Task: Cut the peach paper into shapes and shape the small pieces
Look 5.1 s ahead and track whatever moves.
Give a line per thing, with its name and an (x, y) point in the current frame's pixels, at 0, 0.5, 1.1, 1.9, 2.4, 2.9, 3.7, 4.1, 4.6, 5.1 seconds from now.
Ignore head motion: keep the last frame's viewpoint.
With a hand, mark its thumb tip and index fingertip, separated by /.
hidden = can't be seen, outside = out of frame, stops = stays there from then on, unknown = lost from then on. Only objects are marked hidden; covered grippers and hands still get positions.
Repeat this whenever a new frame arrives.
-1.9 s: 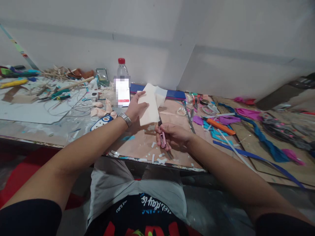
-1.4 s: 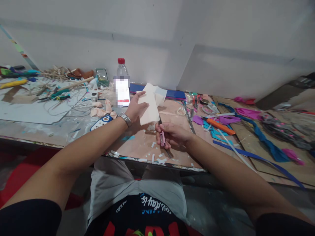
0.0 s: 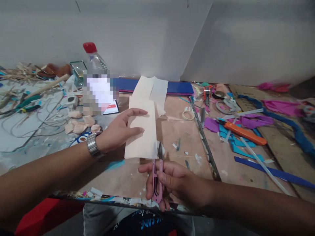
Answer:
pink-handled scissors: (158, 172) (160, 170) (160, 168) (160, 168) (159, 167) (160, 167) (162, 163) stops
right hand: (154, 172)/(141, 172) (160, 172)/(155, 186) (159, 167)/(155, 182) (156, 167)/(155, 176) (155, 166)/(154, 176) (157, 167)/(156, 176) (160, 162)/(154, 171) (160, 162)/(155, 172) (159, 161)/(157, 174) (161, 160)/(155, 170)

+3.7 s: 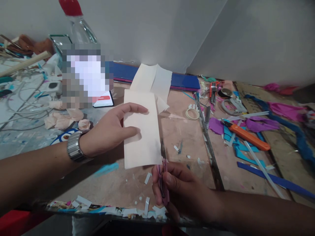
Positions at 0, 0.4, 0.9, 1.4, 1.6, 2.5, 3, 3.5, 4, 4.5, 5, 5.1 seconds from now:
pink-handled scissors: (163, 172) (164, 171) (164, 171) (165, 170) (165, 170) (165, 171) (167, 170) (168, 162) (171, 162) stops
left hand: (139, 132)/(147, 113) (138, 132)/(147, 114) (139, 133)/(147, 113) (139, 133)/(147, 113) (139, 133)/(147, 113) (136, 131)/(147, 112) (138, 133)/(147, 112) (142, 125)/(146, 109) (146, 132)/(148, 114) stops
right hand: (162, 171)/(154, 180) (162, 172)/(155, 181) (161, 170)/(156, 184) (163, 170)/(155, 179) (164, 170)/(154, 178) (161, 172)/(156, 183) (165, 170)/(159, 179) (167, 163)/(158, 174) (170, 163)/(169, 179) (170, 164)/(169, 183) (169, 163)/(167, 179) (169, 163)/(167, 180)

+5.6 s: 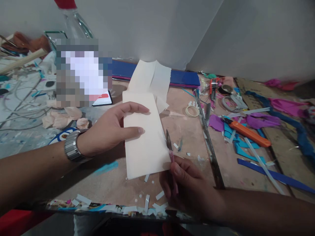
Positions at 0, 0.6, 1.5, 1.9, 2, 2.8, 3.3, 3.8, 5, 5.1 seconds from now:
peach paper sheet: (144, 121) (145, 121) (146, 125) (146, 125) (147, 125) (148, 126) stops
right hand: (171, 162)/(163, 177) (168, 160)/(171, 182) (169, 160)/(171, 184) (171, 162)/(170, 181) (171, 163)/(171, 183) (172, 163)/(175, 188) (169, 164)/(170, 184) (168, 164)/(162, 182) (169, 163)/(165, 181) (169, 162)/(165, 181)

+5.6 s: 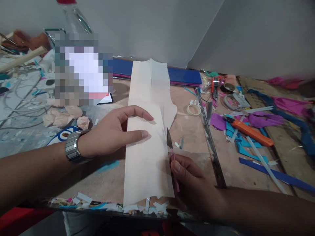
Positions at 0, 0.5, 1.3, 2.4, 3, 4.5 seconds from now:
peach paper sheet: (150, 130) (150, 132) (151, 132) (152, 134) stops
left hand: (152, 134)/(151, 122) (152, 135)/(150, 127) (153, 133)/(150, 128) (150, 129)/(148, 129) (153, 133)/(150, 133) (152, 132)/(149, 132)
right hand: (170, 160)/(169, 180) (168, 159)/(166, 177) (170, 159)/(164, 175) (173, 157)/(163, 168) (171, 157)/(170, 172) (170, 157)/(154, 158)

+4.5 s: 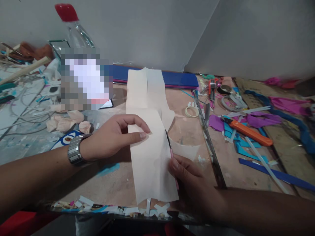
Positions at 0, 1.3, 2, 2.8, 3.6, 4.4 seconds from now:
left hand: (150, 134)/(147, 135) (149, 136)/(150, 125) (150, 136)/(150, 124) (148, 134)/(149, 122) (149, 133)/(150, 124) (147, 130)/(148, 122)
right hand: (168, 158)/(153, 160) (169, 158)/(169, 181) (168, 158)/(163, 168) (168, 159)/(171, 182) (168, 158)/(173, 182) (168, 155)/(164, 175)

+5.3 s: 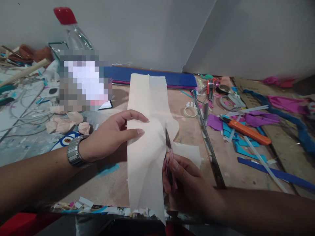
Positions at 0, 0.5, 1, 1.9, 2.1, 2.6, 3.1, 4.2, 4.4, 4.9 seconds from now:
left hand: (146, 130)/(146, 122) (145, 127)/(144, 120) (146, 131)/(146, 124) (146, 131)/(147, 126) (146, 133)/(147, 128) (142, 128)/(142, 124) (143, 129)/(143, 126) (145, 132)/(145, 128) (144, 132)/(146, 128) (144, 142)/(150, 124)
right hand: (166, 156)/(162, 176) (166, 157)/(168, 182) (169, 157)/(166, 179) (166, 156)/(165, 178) (168, 155)/(164, 176) (167, 156)/(160, 171) (165, 155)/(162, 176) (168, 155)/(158, 166) stops

